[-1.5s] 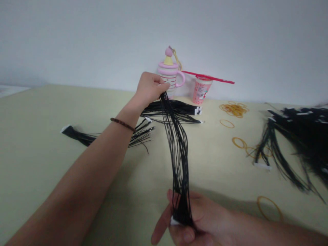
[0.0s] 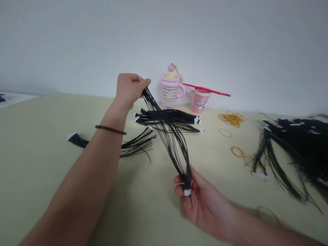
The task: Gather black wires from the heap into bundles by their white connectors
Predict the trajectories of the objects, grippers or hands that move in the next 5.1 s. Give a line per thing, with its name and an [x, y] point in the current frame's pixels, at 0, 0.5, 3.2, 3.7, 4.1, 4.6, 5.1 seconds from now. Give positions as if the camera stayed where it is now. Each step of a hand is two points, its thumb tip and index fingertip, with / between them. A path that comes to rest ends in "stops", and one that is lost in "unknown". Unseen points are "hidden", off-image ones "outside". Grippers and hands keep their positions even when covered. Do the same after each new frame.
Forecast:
black wire harness with white connectors: [171, 135] [162, 108] hidden hidden hidden hidden hidden
black wire harness with white connectors and loose ends: [269, 154] [269, 154] [269, 154] [269, 154] [264, 174] outside outside
left hand: [150, 81]/[147, 87] [117, 76]/[118, 83] unknown
right hand: [186, 169]/[176, 181] [196, 127]/[199, 132] [292, 137]/[292, 135] [317, 136]/[312, 134] [247, 143]/[250, 141] outside outside

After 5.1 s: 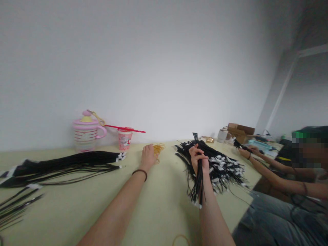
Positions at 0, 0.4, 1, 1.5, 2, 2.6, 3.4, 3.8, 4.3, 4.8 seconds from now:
black wire harness with white connectors and loose ends: [199, 172] [204, 175] [203, 177] [186, 178] [113, 242] outside outside hidden outside hidden
large yellow rubber band: [181, 241] [181, 241] [159, 167] hidden hidden hidden hidden hidden hidden hidden
left hand: [156, 153]/[154, 146] [161, 158]/[162, 148] [169, 185]/[175, 178] [151, 156]/[149, 145] unknown
right hand: [198, 148]/[196, 143] [201, 149]/[200, 145] [198, 152]/[199, 147] [188, 154]/[183, 153] [117, 185]/[116, 185] [105, 182]/[103, 183] [97, 192]/[96, 192] [78, 218]/[78, 218] [80, 243]/outside [82, 233]/[81, 226]

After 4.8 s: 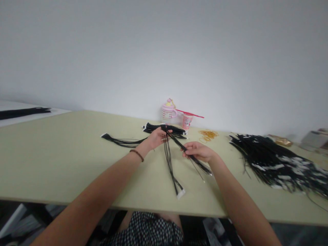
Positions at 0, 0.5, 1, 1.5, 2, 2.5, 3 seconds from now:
black wire harness with white connectors and loose ends: [177, 154] [181, 155] [187, 170] [187, 171] [187, 168] [184, 164] [185, 175]
left hand: [167, 134]/[169, 128] [170, 131]/[171, 128] [180, 137]/[180, 131] [180, 138]/[181, 134] [177, 130]/[178, 131] [175, 133]/[176, 132] [189, 150]/[189, 149]
right hand: [185, 153]/[182, 151] [200, 160]/[183, 145] [180, 145]/[176, 142] [181, 141]/[179, 142] [184, 141]/[183, 145] [201, 138]/[189, 138] [195, 136]/[192, 132]

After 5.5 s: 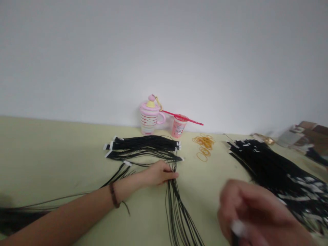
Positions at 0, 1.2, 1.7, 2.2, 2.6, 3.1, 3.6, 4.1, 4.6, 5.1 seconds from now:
black wire harness with white connectors and loose ends: [177, 208] [177, 200] [177, 203] [176, 203] [177, 206] [178, 205] [177, 205] [180, 208] outside outside
left hand: [180, 175]/[166, 183] [184, 182]/[182, 190] [185, 182]/[181, 193] [183, 178]/[181, 186] [179, 179]/[181, 182] [183, 175]/[186, 179] [181, 173]/[187, 175] [176, 180]/[191, 168] outside outside
right hand: [228, 227]/[212, 215] [182, 177]/[186, 184] [181, 176]/[185, 185] [183, 175]/[184, 181] [183, 175]/[185, 180] [184, 175]/[186, 181] [184, 172]/[185, 180] [191, 169]/[192, 173] [184, 231]/[184, 218] [192, 229]/[191, 208]

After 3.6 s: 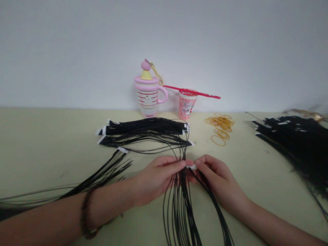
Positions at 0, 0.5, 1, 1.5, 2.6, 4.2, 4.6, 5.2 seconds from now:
black wire harness with white connectors and loose ends: [183, 205] [185, 219] hidden hidden hidden hidden hidden hidden
left hand: [188, 162]/[197, 164] [177, 176]/[203, 157] unknown
right hand: [194, 161]/[195, 170] [203, 157]/[206, 163] unknown

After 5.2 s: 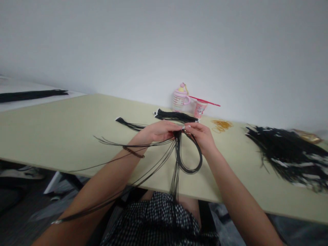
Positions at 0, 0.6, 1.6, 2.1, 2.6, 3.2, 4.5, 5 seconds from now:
black wire harness with white connectors and loose ends: [178, 152] [178, 151] [174, 149] [170, 147] [167, 135] [175, 106] [162, 96] [164, 115]
left hand: [182, 128]/[183, 130] [184, 128]/[183, 130] [179, 123]/[179, 125] [172, 120]/[169, 124] [162, 91]/[161, 95] [190, 10]/[182, 25] outside/[165, 6] [144, 73]/[142, 76]
right hand: [185, 128]/[185, 126] [185, 127]/[186, 126] [179, 140]/[180, 142] [195, 129]/[195, 133] [186, 165]/[178, 160] [189, 142]/[181, 132] [169, 143]/[169, 150] [191, 149]/[197, 153]

